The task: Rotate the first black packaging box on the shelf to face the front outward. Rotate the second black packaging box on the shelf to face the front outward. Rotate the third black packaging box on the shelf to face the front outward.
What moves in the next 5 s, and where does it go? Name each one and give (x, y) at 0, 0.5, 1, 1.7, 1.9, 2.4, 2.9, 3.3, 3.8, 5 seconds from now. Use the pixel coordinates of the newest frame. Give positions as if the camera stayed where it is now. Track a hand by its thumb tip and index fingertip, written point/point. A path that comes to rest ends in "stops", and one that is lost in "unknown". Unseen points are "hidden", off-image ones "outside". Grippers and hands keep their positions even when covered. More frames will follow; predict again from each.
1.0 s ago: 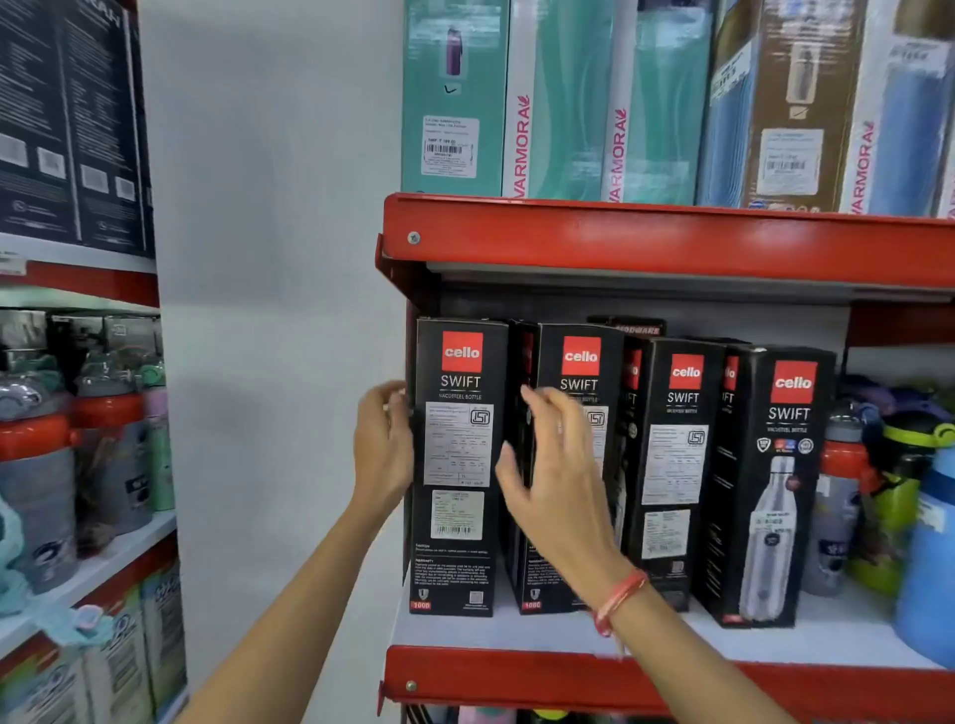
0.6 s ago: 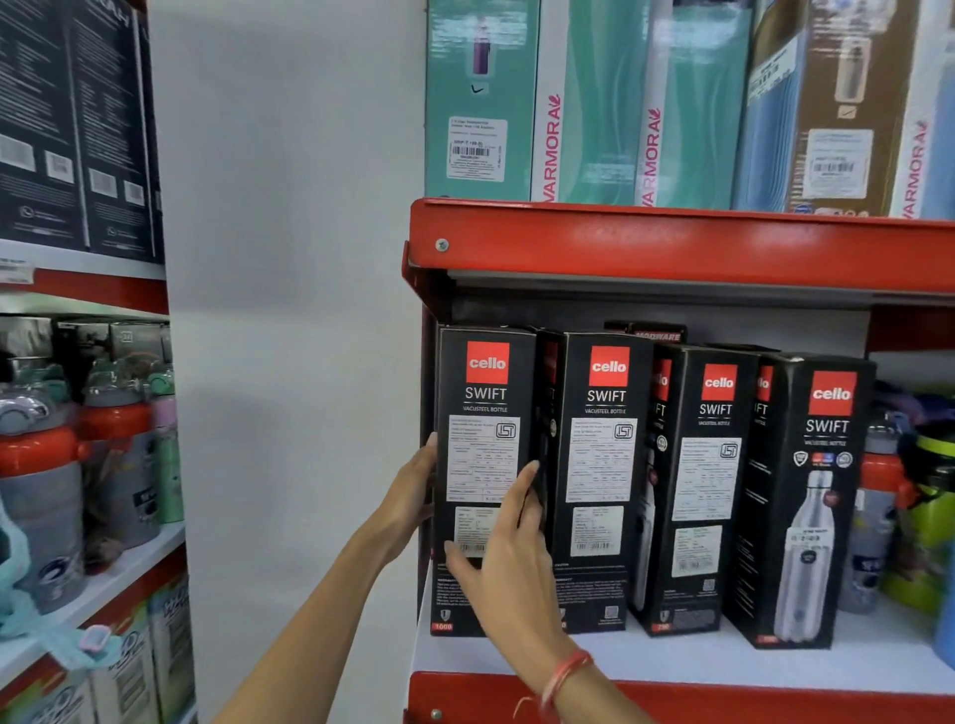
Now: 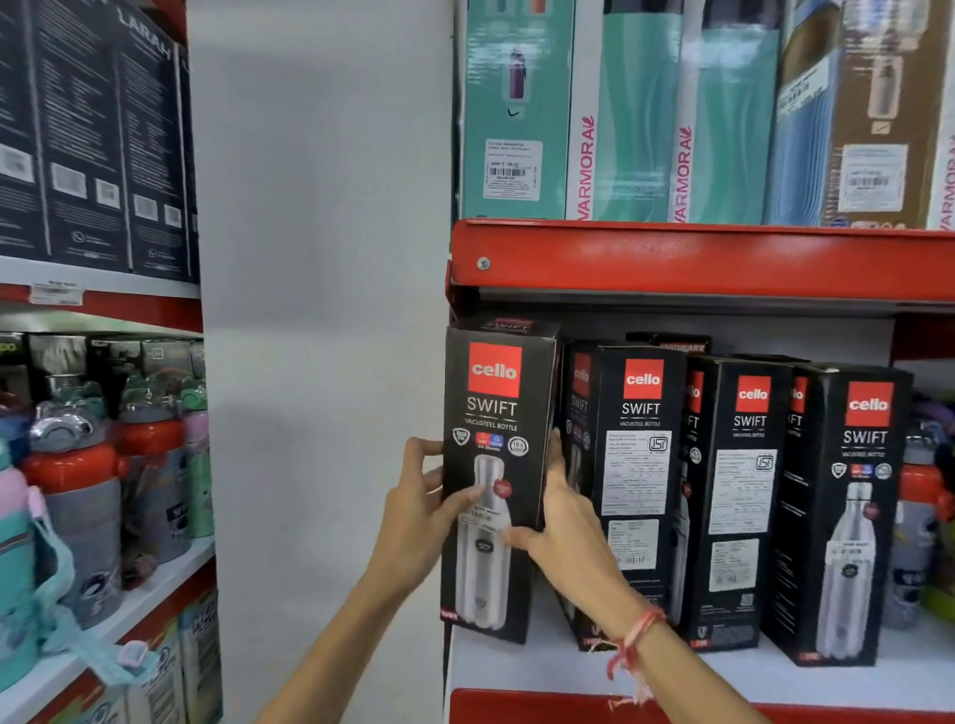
black Cello Swift bottle box: (495, 482) (513, 489) (511, 490) (511, 490) (511, 490) (511, 490) (511, 490) (511, 490) (511, 490) (521, 492)
black Cello Swift bottle box: (734, 502) (734, 502) (734, 502) (734, 502) (734, 502) (734, 502) (752, 506) (759, 513) (726, 495) (730, 489)
left hand: (477, 485)/(450, 460) (493, 489)/(474, 468) (547, 489)/(526, 467) (642, 525)/(590, 453) (612, 512)/(574, 451) (595, 511)/(568, 443) (685, 506)/(660, 446) (789, 565)/(720, 476) (706, 526)/(674, 455) (492, 568)/(476, 519)
right hand: (499, 528)/(553, 421) (536, 505)/(570, 437) (584, 502)/(688, 434) (664, 512)/(691, 399) (655, 496)/(681, 400) (698, 464)/(705, 422) (717, 512)/(820, 424) (809, 531)/(837, 413) (762, 501)/(792, 414) (539, 566)/(570, 516)

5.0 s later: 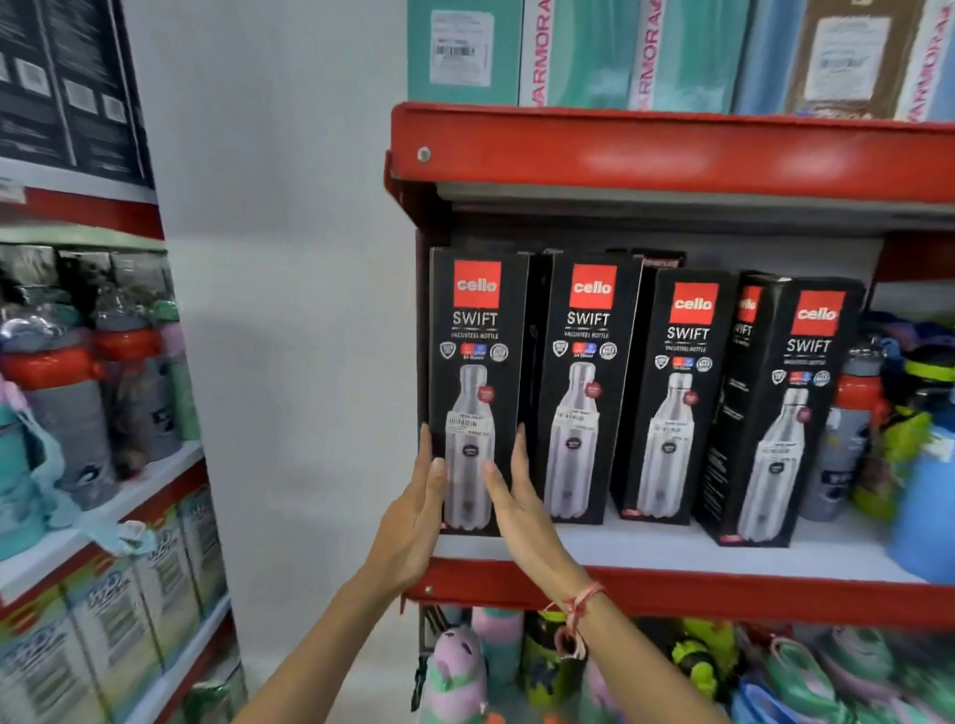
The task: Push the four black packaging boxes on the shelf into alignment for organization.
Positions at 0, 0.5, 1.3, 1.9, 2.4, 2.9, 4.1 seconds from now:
black Cello Swift bottle box: (582, 388) (582, 388) (592, 398) (601, 407) stops
black Cello Swift bottle box: (676, 396) (676, 396) (676, 396) (676, 396) (679, 394) (701, 421) (719, 424)
black Cello Swift bottle box: (785, 412) (785, 412) (785, 412) (785, 412) (785, 412) (785, 412) (823, 432)
left hand: (439, 456)/(430, 417) (436, 512)/(423, 450) (587, 479)/(544, 454) (593, 517)/(558, 478) (684, 452)/(635, 440) (707, 503)/(653, 478) (854, 538)/(783, 502)
right hand: (484, 456)/(521, 417) (492, 501)/(529, 444) (611, 482)/(627, 442) (660, 512)/(658, 465) (691, 476)/(704, 451) (742, 524)/(728, 486) (864, 537)/(878, 480)

